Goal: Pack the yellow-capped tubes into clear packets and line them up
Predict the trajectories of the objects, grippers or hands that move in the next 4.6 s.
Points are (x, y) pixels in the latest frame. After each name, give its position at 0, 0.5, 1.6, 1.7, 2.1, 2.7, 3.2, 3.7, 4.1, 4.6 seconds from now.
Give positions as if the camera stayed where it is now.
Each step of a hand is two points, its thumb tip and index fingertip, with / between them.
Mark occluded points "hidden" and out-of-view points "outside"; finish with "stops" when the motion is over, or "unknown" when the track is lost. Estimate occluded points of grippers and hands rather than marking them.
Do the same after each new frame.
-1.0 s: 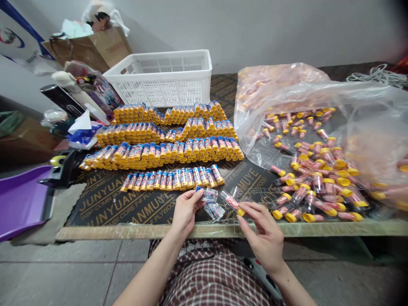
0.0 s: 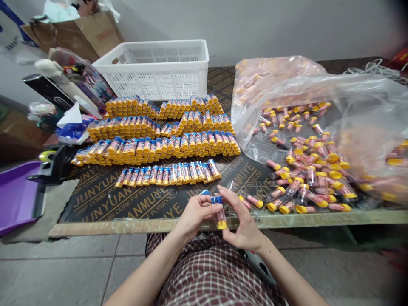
yellow-capped tube: (246, 204) (246, 204) (246, 204) (246, 204) (244, 200) (235, 195) (224, 198) (221, 211) (224, 216) (208, 204)
clear packet with blue top: hidden hidden hidden hidden (209, 200) (205, 189) (207, 189) (218, 206) (221, 211) (209, 201)
left hand: (224, 207)/(220, 204) (225, 209)/(221, 206) (203, 196)/(201, 197) (203, 196)/(201, 199) (200, 196)/(200, 198) (208, 190)/(203, 186) (201, 182)/(202, 188) (222, 203)/(219, 201) (227, 209)/(224, 207) (210, 195)/(205, 195)
right hand: (227, 225)/(220, 193) (225, 227)/(221, 194) (252, 198)/(254, 194) (252, 198)/(254, 196) (241, 202)/(238, 194) (241, 207)/(240, 198) (234, 214)/(229, 203) (229, 220)/(226, 193) (231, 230)/(223, 196) (225, 222)/(229, 187)

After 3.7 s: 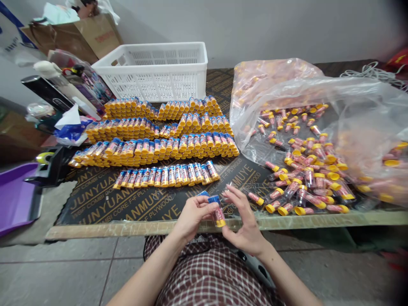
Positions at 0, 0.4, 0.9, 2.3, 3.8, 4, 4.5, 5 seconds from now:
yellow-capped tube: (218, 213) (221, 218) (207, 206) hidden hidden hidden hidden hidden
yellow-capped tube: (254, 198) (254, 198) (254, 198) (246, 195) (219, 215) (220, 218) (220, 217) hidden
clear packet with blue top: (216, 207) (219, 213) (207, 203) hidden hidden hidden hidden hidden
clear packet with blue top: hidden hidden hidden (209, 203) (219, 210) (220, 212) (220, 213) hidden
left hand: (220, 205)/(218, 203) (225, 211)/(222, 209) (208, 197)/(203, 197) (203, 196)/(200, 198) (223, 209)/(220, 208) (225, 212)/(223, 211) (226, 214)/(223, 213) unknown
right hand: (227, 222)/(224, 195) (229, 232)/(221, 198) (224, 224)/(227, 189) (244, 198)/(244, 192) (229, 227)/(224, 194) (229, 230)/(222, 197) (225, 231)/(224, 196) (276, 192)/(268, 187)

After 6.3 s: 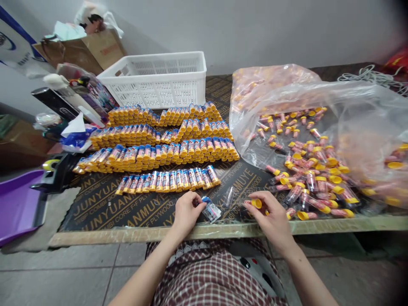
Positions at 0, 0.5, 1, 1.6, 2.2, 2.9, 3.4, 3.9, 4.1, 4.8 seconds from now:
yellow-capped tube: (255, 204) (232, 202) (229, 202) (212, 211) (218, 220) (222, 222) (138, 182) (147, 183) hidden hidden
yellow-capped tube: (272, 170) (272, 170) (272, 170) (272, 170) (272, 170) (272, 170) (263, 178) (254, 186) (251, 189) (238, 200)
clear packet with blue top: (210, 208) (205, 196) (205, 195) (202, 199) (216, 214) (220, 217) (137, 179) (148, 180) hidden hidden
left hand: (204, 202)/(200, 205) (205, 196)/(199, 189) (201, 191)/(199, 194) (206, 193)/(207, 192) (221, 211)/(224, 215) (221, 213)/(223, 211) (144, 176)/(139, 178) (150, 175)/(145, 180) (162, 179)/(161, 182) (203, 201)/(199, 203)
right hand: (248, 203)/(248, 198) (240, 214)/(240, 201) (239, 218)/(237, 208) (226, 226)/(215, 218) (227, 230)/(215, 198) (229, 236)/(218, 202) (263, 166)/(269, 165) unknown

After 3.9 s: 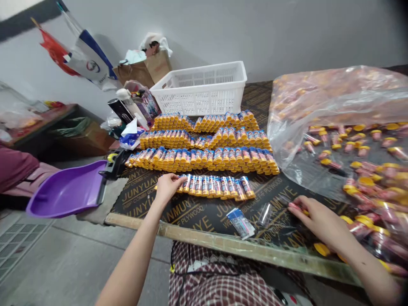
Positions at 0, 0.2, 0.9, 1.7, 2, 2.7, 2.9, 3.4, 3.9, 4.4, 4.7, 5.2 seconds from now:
yellow-capped tube: (300, 209) (295, 211) (287, 222) (272, 221) (256, 221) (266, 243) (265, 243) (239, 221) (177, 184) hidden hidden hidden
yellow-capped tube: hidden hidden hidden (315, 224) (315, 224) (315, 224) (315, 224) (302, 226) (292, 228) (286, 218) (289, 221) (279, 219)
clear packet with blue top: hidden hidden (242, 221) (239, 207) (240, 209) (258, 235) (258, 236) (235, 216) (177, 181) hidden hidden hidden
clear packet with blue top: hidden hidden hidden hidden hidden hidden hidden hidden hidden (241, 222) (241, 221) (238, 211)
left hand: (184, 177)/(179, 180) (197, 182)/(195, 185) (235, 213)/(231, 214) (236, 200)/(233, 205) (242, 205)/(238, 203) (266, 235)/(260, 230) (267, 237)/(260, 229) (236, 213)/(231, 211) (178, 177)/(173, 179) (235, 215)/(232, 215) (232, 214)/(232, 217) (238, 212)/(228, 205)

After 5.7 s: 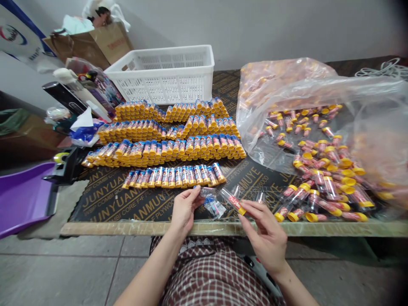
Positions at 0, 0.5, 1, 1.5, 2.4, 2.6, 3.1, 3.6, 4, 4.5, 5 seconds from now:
yellow-capped tube: (233, 202) (219, 210) (225, 222) (223, 222) hidden hidden hidden hidden hidden hidden hidden
yellow-capped tube: (260, 200) (260, 200) (260, 200) (260, 200) (260, 200) (258, 203) (265, 199) (242, 199) (239, 200) (237, 199) (232, 202)
clear packet with blue top: (208, 192) (211, 200) (223, 216) (222, 217) hidden hidden hidden hidden hidden hidden hidden
clear packet with blue top: hidden hidden hidden hidden (213, 205) (213, 205) (214, 205) (211, 195) (215, 205) (212, 203) (207, 192)
left hand: (202, 187)/(202, 192) (214, 196)/(210, 191) (229, 215)/(228, 212) (229, 217)/(226, 215) (158, 173)/(159, 176) (205, 199)/(202, 199) (206, 200)/(204, 203) (212, 198)/(204, 189) (210, 197)/(210, 201) (206, 196)/(203, 197) (201, 185)/(200, 191)
right hand: (243, 218)/(240, 206) (232, 222)/(223, 209) (232, 236)/(226, 201) (229, 235)/(225, 201) (265, 193)/(268, 181) (259, 197)/(266, 189) (260, 200)/(262, 190) (249, 209)/(246, 200) (247, 211)/(244, 201) (246, 212)/(243, 201) (241, 218)/(238, 205)

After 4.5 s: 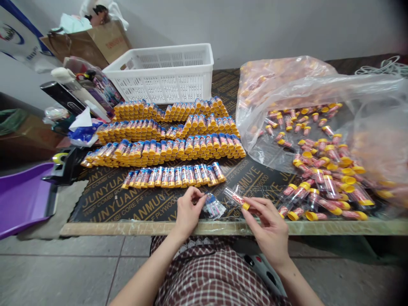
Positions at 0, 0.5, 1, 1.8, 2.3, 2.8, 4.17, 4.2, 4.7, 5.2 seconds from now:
yellow-capped tube: (237, 199) (232, 202) (219, 209) (226, 221) (213, 172) (217, 173) hidden hidden hidden hidden
yellow-capped tube: hidden hidden hidden hidden hidden hidden (241, 196) (240, 196) (222, 204) (224, 217)
clear packet with blue top: (212, 203) (207, 192) (212, 199) (225, 216) (212, 170) (215, 170) hidden hidden hidden hidden
clear packet with blue top: hidden hidden hidden hidden hidden hidden (209, 190) (208, 190) (210, 195) (222, 211)
left hand: (206, 196)/(203, 197) (201, 185)/(200, 191) (212, 190)/(209, 189) (232, 214)/(227, 211) (219, 167)/(212, 162) (220, 166)/(212, 166) (207, 187)/(205, 192) (207, 187)/(205, 192) (203, 184)/(202, 194) (227, 206)/(223, 205)
right hand: (246, 211)/(243, 200) (241, 217)/(238, 204) (234, 221)/(224, 208) (234, 237)/(229, 200) (229, 178)/(227, 163) (231, 180)/(230, 162) (248, 207)/(245, 197) (247, 208)/(244, 198) (236, 217)/(228, 204) (233, 228)/(228, 196)

